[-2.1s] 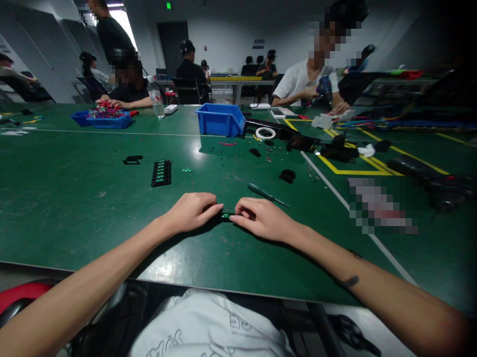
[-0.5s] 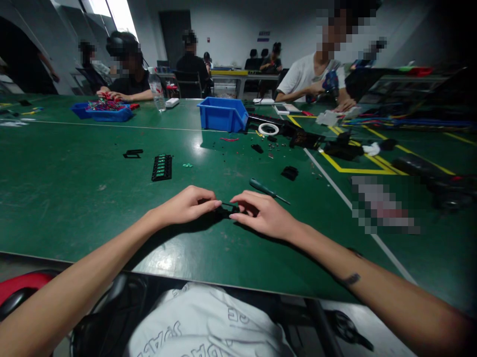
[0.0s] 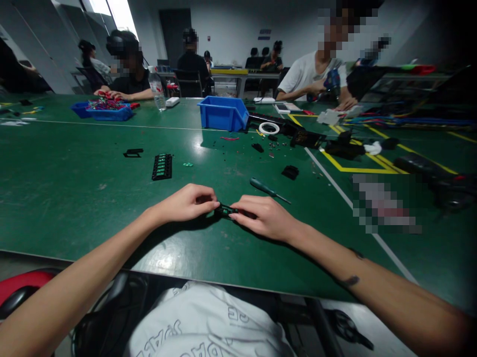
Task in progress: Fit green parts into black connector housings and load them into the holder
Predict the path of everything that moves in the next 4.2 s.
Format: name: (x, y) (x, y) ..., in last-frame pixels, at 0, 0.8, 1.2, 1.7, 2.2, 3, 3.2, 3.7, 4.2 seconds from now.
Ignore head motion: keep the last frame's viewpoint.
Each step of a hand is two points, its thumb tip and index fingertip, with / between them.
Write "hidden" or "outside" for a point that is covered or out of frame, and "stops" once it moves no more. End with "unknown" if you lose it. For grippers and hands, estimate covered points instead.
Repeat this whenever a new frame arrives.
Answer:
left hand: (220, 206)/(215, 211) (216, 215)/(218, 210) (217, 216)/(216, 213) (217, 216)/(218, 211) (214, 215)/(218, 210) (217, 213)/(216, 210) stops
right hand: (234, 218)/(228, 212) (233, 217)/(226, 212) (233, 217)/(226, 213) (235, 217)/(227, 212) (233, 218)/(227, 211) (233, 216)/(228, 209) (233, 216)/(228, 210) (231, 215)/(220, 204) (230, 216)/(217, 206)

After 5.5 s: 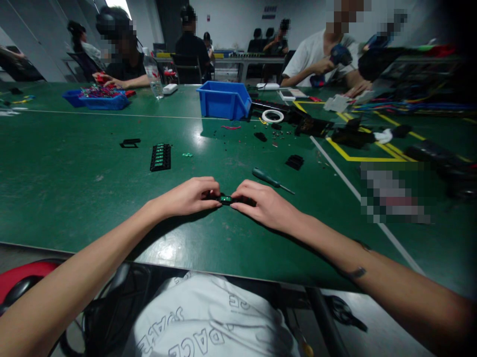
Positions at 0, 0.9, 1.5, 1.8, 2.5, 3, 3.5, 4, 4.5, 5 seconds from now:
left hand: (221, 205)/(219, 202) (222, 200)/(217, 199) (224, 195)/(222, 193) (224, 198)/(228, 186) (229, 198)/(228, 198) (229, 199)/(226, 197) (227, 202)/(224, 198) (223, 205)/(225, 193) (221, 192)/(218, 192) (221, 194)/(221, 190)
right hand: (234, 206)/(232, 201) (232, 201)/(233, 199) (234, 199)/(230, 192) (235, 198)/(229, 191) (232, 202)/(229, 197) (233, 202)/(230, 197) (231, 202)/(228, 196) (232, 199)/(227, 193) (237, 188)/(236, 195) (232, 196)/(230, 192)

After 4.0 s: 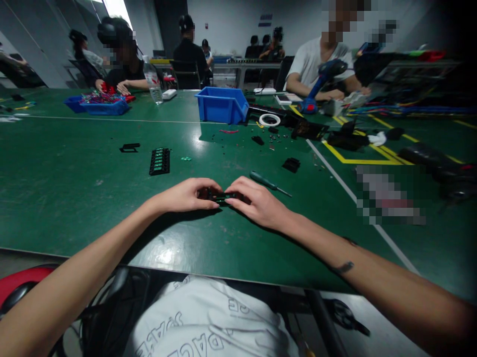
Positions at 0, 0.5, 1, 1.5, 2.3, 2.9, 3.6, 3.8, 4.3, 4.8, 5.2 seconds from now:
left hand: (220, 208)/(223, 196) (219, 195)/(216, 195) (219, 197)/(219, 194) (214, 205)/(214, 202) (213, 206)/(213, 202) (213, 207)/(213, 202) (216, 207)/(212, 202) (216, 206)/(212, 203) (215, 206)/(211, 204) (215, 206)/(210, 203) (218, 199)/(214, 198)
right hand: (229, 202)/(225, 196) (234, 191)/(233, 198) (230, 199)/(228, 195) (229, 203)/(225, 198) (229, 204)/(224, 199) (228, 204)/(223, 199) (228, 204)/(223, 200) (228, 205)/(223, 200) (228, 206)/(223, 202) (227, 205)/(224, 202) (230, 202)/(226, 196)

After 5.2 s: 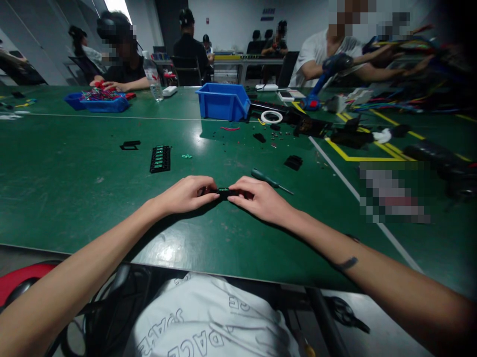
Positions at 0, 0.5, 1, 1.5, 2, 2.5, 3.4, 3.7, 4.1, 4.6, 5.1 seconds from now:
black connector housing with green insert: (224, 192) (222, 196) (162, 185) (156, 173) (156, 172) (156, 172) hidden hidden hidden (158, 171) (158, 171)
small green part: (189, 156) (189, 156) (189, 156) (189, 156) (189, 156) (189, 156) (189, 156) (189, 156) (189, 156) (208, 167) (236, 183)
black connector housing: (293, 164) (293, 164) (293, 164) (293, 164) (293, 164) (293, 164) (293, 164) (293, 163) (292, 162) (244, 184) (244, 188)
left hand: (219, 197)/(215, 195) (222, 201)/(219, 198) (161, 187)/(159, 185) (157, 175)/(152, 173) (159, 173)/(152, 172) (158, 174)/(151, 172) (179, 157)/(179, 152) (184, 160)/(186, 161) (185, 161)/(184, 164) (210, 168)/(211, 168) (230, 187)/(231, 187)
right hand: (231, 199)/(227, 194) (229, 204)/(223, 198) (231, 202)/(224, 195) (232, 201)/(225, 196) (231, 201)/(225, 196) (231, 201)/(225, 197) (233, 199)/(226, 196) (281, 158)/(276, 155) (288, 165)/(287, 162) (247, 187)/(240, 174) (243, 190)/(236, 184)

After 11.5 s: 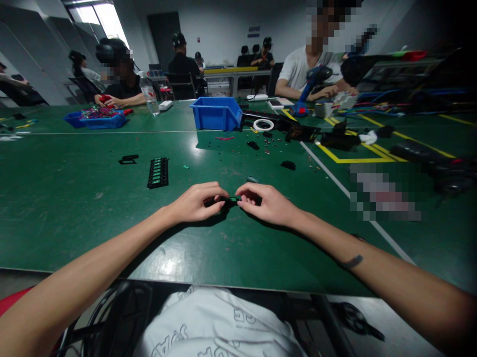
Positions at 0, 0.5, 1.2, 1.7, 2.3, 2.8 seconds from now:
left hand: (225, 205)/(230, 201) (223, 206)/(230, 203) (222, 204)/(229, 204) (222, 205)/(229, 204) (222, 205)/(229, 204) (207, 189)/(214, 187)

